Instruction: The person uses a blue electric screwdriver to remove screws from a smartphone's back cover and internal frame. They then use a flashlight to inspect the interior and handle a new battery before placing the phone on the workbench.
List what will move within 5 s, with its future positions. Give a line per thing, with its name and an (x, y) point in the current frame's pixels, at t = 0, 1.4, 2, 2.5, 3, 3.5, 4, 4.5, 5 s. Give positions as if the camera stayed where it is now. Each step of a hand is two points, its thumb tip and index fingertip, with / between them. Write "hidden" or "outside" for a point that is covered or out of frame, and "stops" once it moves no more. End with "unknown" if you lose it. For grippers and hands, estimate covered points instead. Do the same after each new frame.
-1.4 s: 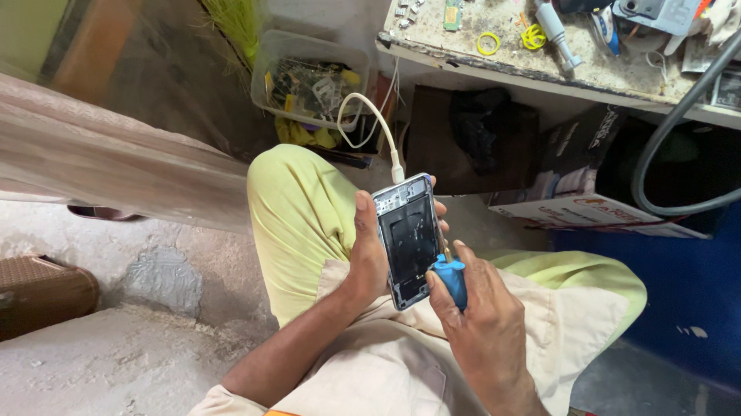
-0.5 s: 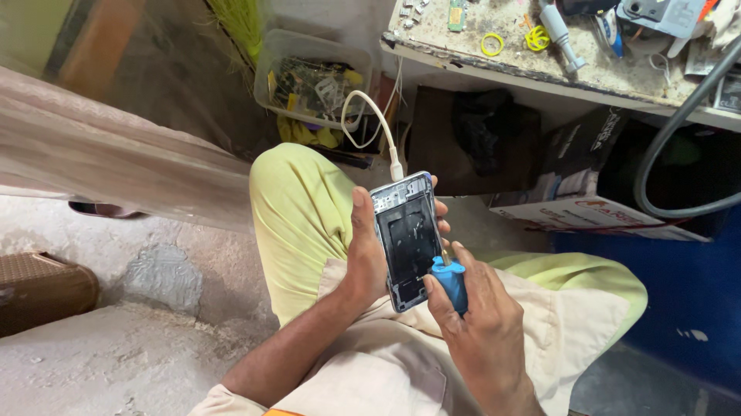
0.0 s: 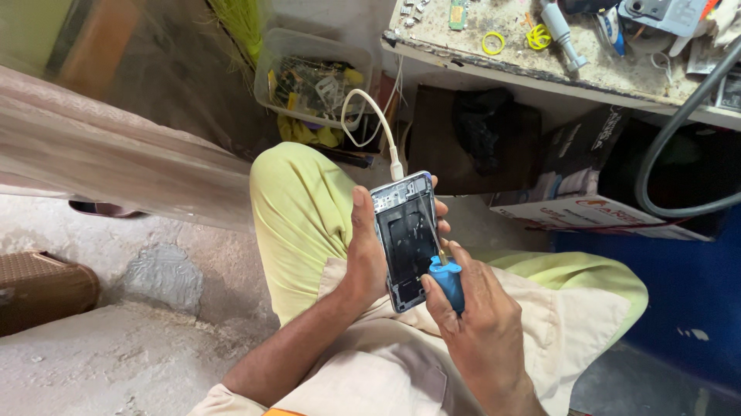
smartphone with back cover removed: (408, 240) (404, 239) (405, 238) (401, 237) (402, 237) (303, 264) (296, 268) (284, 254) (284, 254)
blue electric screwdriver: (448, 284) (447, 283) (442, 287) (424, 294) (419, 297) (475, 327) (448, 316) (451, 325) (474, 343)
white charging cable: (359, 91) (348, 94) (350, 93) (346, 94) (347, 91) (283, 135) (271, 144) stops
left hand: (351, 190)/(429, 182) (347, 192)/(424, 181) (346, 192)/(425, 179) (343, 193)/(425, 179) (342, 193)/(425, 177) (309, 224)/(306, 222) (307, 234)/(266, 226) (346, 286)/(351, 270) (351, 304)/(343, 304)
right hand: (426, 282)/(452, 243) (425, 278)/(452, 241) (419, 281)/(446, 244) (400, 295)/(426, 252) (395, 299)/(422, 253) (460, 296)/(453, 267) (431, 288)/(424, 268) (428, 340)/(423, 306) (451, 363)/(443, 336)

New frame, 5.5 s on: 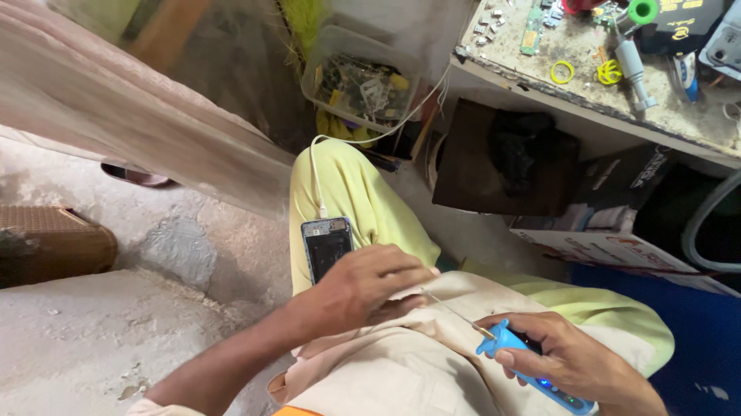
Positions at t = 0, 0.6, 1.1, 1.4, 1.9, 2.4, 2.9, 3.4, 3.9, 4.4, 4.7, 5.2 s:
smartphone with back cover removed: (329, 252) (329, 252) (331, 266) (332, 269) (338, 261) (400, 197) (422, 175) (491, 162) (546, 187) (572, 199) (581, 211) (552, 222)
blue electric screwdriver: (529, 366) (556, 391) (487, 344) (479, 288) (576, 41) (572, 25) (574, 31) (578, 46) stops
white charging cable: (318, 138) (318, 138) (318, 138) (318, 137) (294, 132) (266, 115) (277, 113) (316, 119) (438, 88) (439, 100) (466, 111) (466, 111)
left hand: (416, 301)/(425, 279) (398, 307)/(385, 302) (324, 255)/(289, 230) (321, 259)/(307, 256) (313, 246)/(309, 228) (360, 213)/(348, 192) (372, 199)/(360, 179) (426, 211)/(422, 195) (466, 184)/(466, 154) (473, 190)/(461, 184) (470, 207)/(466, 193) (557, 207)/(541, 194)
right hand: (487, 358)/(473, 330) (533, 389)/(516, 363) (467, 322)/(456, 305) (467, 272)/(474, 229) (553, 58)/outside (561, 54)/outside (577, 29)/(599, 0) (509, 194)/(509, 168) (550, 214)/(549, 190) (563, 218)/(558, 195) (571, 221)/(557, 201) (550, 226)/(542, 207)

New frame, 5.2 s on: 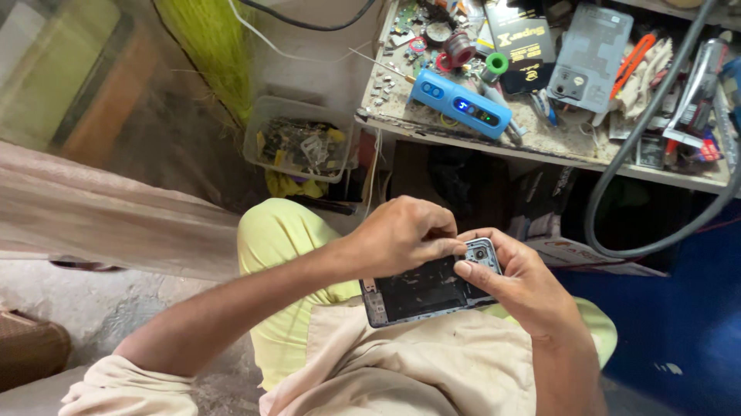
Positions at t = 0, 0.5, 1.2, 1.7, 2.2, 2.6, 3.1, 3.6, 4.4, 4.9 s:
smartphone with back cover removed: (428, 284) (434, 283) (439, 283) (445, 279) (442, 277) (445, 274) (454, 270) (451, 272) (360, 246) (295, 238)
white charging cable: (370, 185) (370, 185) (370, 185) (370, 185) (370, 185) (370, 185) (370, 185) (370, 185) (370, 185) (382, 234)
left hand: (458, 252)/(447, 240) (431, 242)/(449, 239) (428, 232)/(425, 237) (389, 220)/(391, 235) (386, 263)/(387, 257) (392, 255)/(382, 251) (397, 254)/(393, 245) (390, 263)/(394, 256) (358, 236)/(366, 220) (285, 219)/(306, 190)
right hand: (461, 266)/(455, 248) (465, 264)/(459, 245) (470, 264)/(465, 243) (479, 259)/(471, 239) (478, 257)/(470, 237) (482, 254)/(474, 235) (490, 251)/(482, 229) (478, 256)/(471, 235) (597, 147)/(596, 141) (669, 117)/(674, 108)

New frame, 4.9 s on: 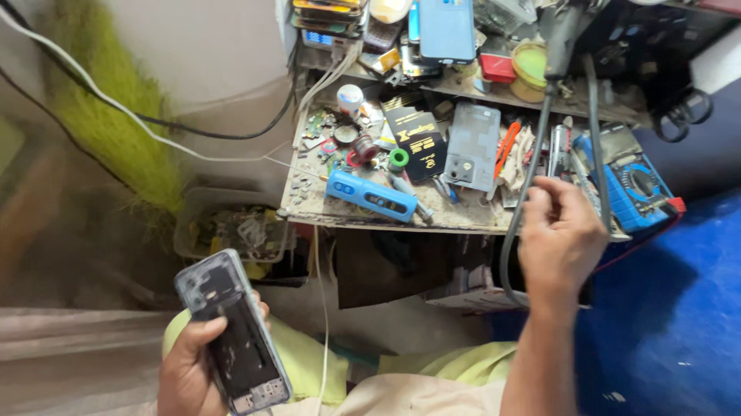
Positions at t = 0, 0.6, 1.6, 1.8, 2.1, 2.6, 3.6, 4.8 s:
smartphone with back cover removed: (234, 334) (308, 320) (341, 374) (342, 381) (330, 377) (335, 346) (320, 347) (317, 352)
black and red glue tube: (559, 150) (612, 176) (362, 314) (372, 324) (351, 310) (339, 276) (383, 328) (347, 349)
small black glue cap: hidden hidden (372, 290) (388, 278) (462, 204) hidden hidden hidden
white charging cable: (324, 312) (344, 415) (313, 280) (312, 281) (306, 279) (315, 258) outside outside
left hand: (221, 317)/(242, 280) (302, 301)/(326, 261) (340, 374)/(376, 344) (336, 387)/(372, 360) (325, 375)/(366, 321) (328, 341)/(350, 289) (260, 311)/(336, 299) (259, 319)/(337, 302)
right hand: (541, 189)/(544, 182) (586, 202)/(587, 200) (371, 302)/(365, 299) (391, 273)/(390, 278) (453, 206)/(461, 192) (374, 337)/(360, 331) (410, 330)/(401, 308) (354, 361)/(364, 332)

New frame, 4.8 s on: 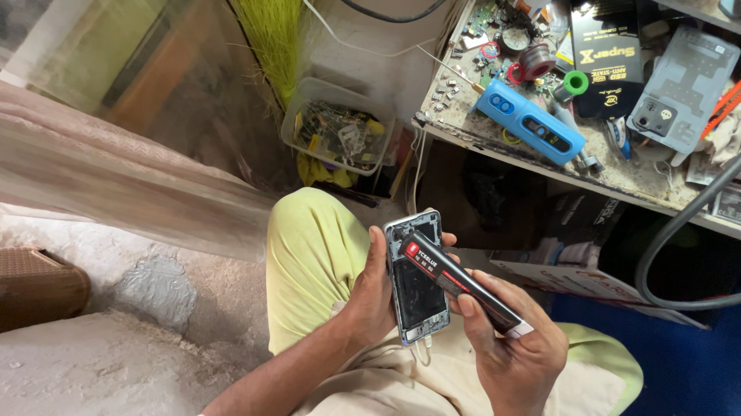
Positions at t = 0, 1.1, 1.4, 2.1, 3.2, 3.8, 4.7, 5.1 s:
smartphone with back cover removed: (417, 277) (418, 278) (418, 278) (417, 278) (414, 271) (412, 269) (406, 260) (405, 257)
black and red glue tube: (463, 283) (491, 282) (490, 280) (506, 275) (505, 301) (502, 309) (500, 316) (502, 327)
white charging cable: (424, 354) (425, 356) (425, 356) (424, 355) (426, 349) (425, 346) (424, 339) (424, 336)
left hand: (369, 226)/(446, 235) (369, 226)/(439, 236) (368, 226)/(441, 236) (365, 228)/(440, 234) (364, 224)/(432, 216) (361, 221)/(428, 212) (352, 215)/(427, 210) (353, 214)/(428, 208)
right hand: (464, 298)/(479, 273) (489, 288)/(505, 267) (489, 288)/(503, 266) (506, 282)/(520, 263) (504, 305)/(514, 290) (503, 319)/(516, 304) (500, 324)/(511, 308) (500, 335)/(512, 320)

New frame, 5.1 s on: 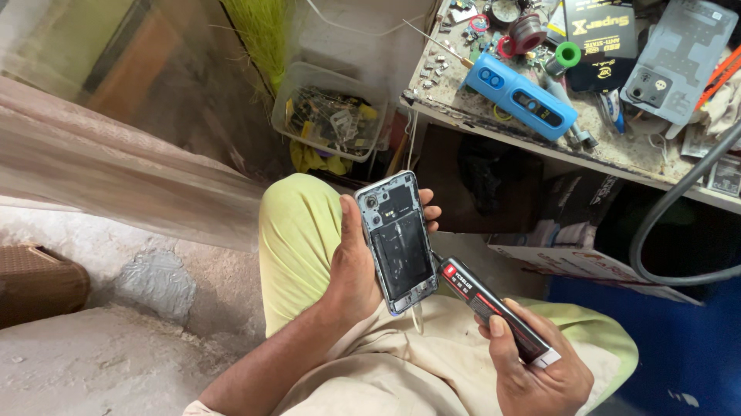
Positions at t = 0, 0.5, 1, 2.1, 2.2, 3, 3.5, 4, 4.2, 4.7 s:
black and red glue tube: (497, 311) (497, 328) (500, 338) (498, 343) (495, 345) (479, 354) (469, 360) (468, 345) (456, 309) (441, 272)
white charging cable: (417, 321) (414, 315) (415, 317) (412, 317) (411, 316) (410, 315) (410, 307) (405, 145) (417, 330) (410, 329)
left hand: (342, 200)/(420, 193) (331, 195)/(401, 176) (333, 192)/(411, 184) (326, 191)/(404, 178) (327, 190)/(405, 178) (327, 191)/(404, 177) (327, 192)/(405, 177) (330, 192)/(409, 182) (333, 197)/(415, 188) (330, 206)/(419, 196)
right hand: (495, 319)/(507, 303) (497, 334)/(505, 320) (498, 344)/(506, 328) (499, 349)/(506, 330) (494, 351)/(501, 334) (479, 363)/(489, 348) (472, 372)/(485, 356) (474, 362)/(485, 332) (458, 326)/(475, 299) (441, 283)/(459, 260)

